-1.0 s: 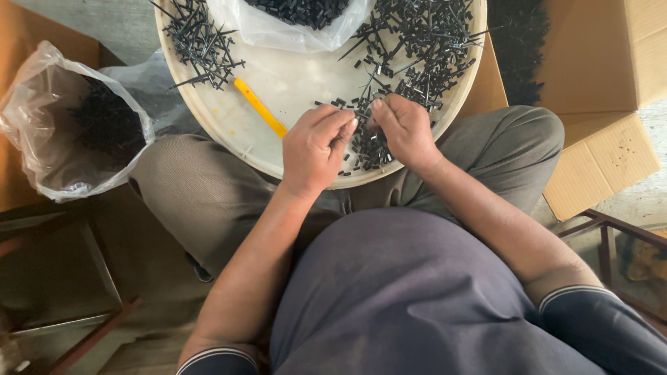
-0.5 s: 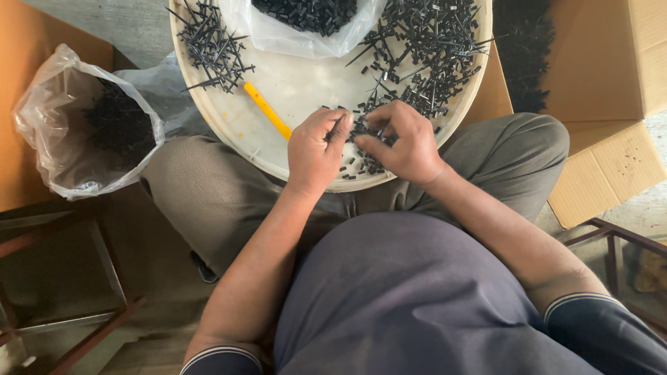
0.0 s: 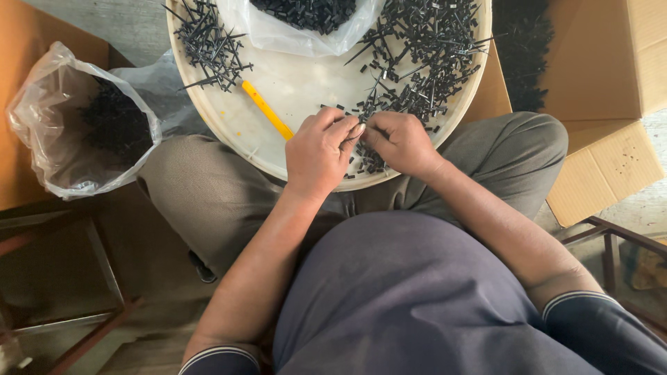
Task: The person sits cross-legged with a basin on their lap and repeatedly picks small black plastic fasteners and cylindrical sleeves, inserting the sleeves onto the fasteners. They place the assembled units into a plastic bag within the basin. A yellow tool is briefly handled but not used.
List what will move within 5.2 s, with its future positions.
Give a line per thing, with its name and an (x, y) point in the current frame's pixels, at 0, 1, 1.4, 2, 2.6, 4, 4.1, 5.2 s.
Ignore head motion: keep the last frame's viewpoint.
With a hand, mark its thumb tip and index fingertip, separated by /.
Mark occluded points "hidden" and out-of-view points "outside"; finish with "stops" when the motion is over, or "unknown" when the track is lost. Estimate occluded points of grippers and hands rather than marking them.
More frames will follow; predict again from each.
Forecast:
handful of small black plastic pieces: (332, 138) (340, 145) (336, 135) (325, 130) (326, 133) (257, 109) hidden hidden
left hand: (362, 128)/(356, 121) (366, 129)/(355, 132) (356, 120)/(346, 123) (346, 118)/(340, 124) (347, 118)/(339, 126) (236, 80)/(242, 81) (213, 63)/(218, 66) (339, 124)/(320, 102)
right hand: (364, 134)/(368, 133) (368, 122)/(373, 124) (383, 110)/(379, 118) (407, 106)/(386, 126) (393, 113)/(384, 115) (396, 100)/(397, 95) (383, 107)/(392, 96) (389, 129)/(396, 123)

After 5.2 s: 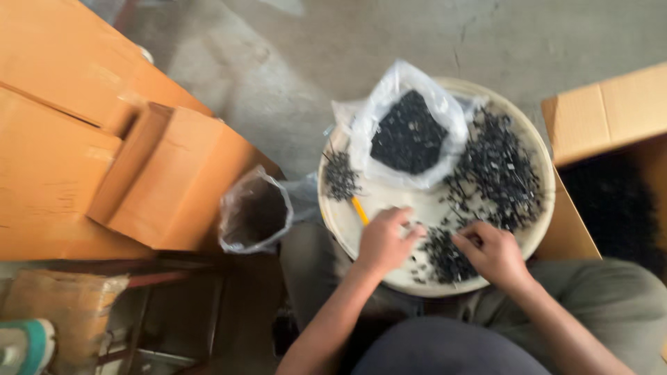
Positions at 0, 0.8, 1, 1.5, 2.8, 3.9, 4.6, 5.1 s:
handful of small black plastic pieces: hidden hidden hidden hidden (396, 235) hidden (385, 229) (386, 243)
left hand: (413, 227)/(402, 210) (421, 234)/(421, 236) (423, 235)/(422, 235) (425, 244)/(422, 241) (415, 227)/(407, 231) (422, 241)/(414, 243) (384, 212)/(385, 214) (394, 218)/(397, 222)
right hand: (454, 239)/(461, 236) (448, 232)/(439, 233) (438, 241)/(435, 241) (443, 236)/(441, 246) (439, 237)/(433, 239) (420, 247)/(420, 257) (435, 234)/(435, 239) (419, 246)/(427, 242)

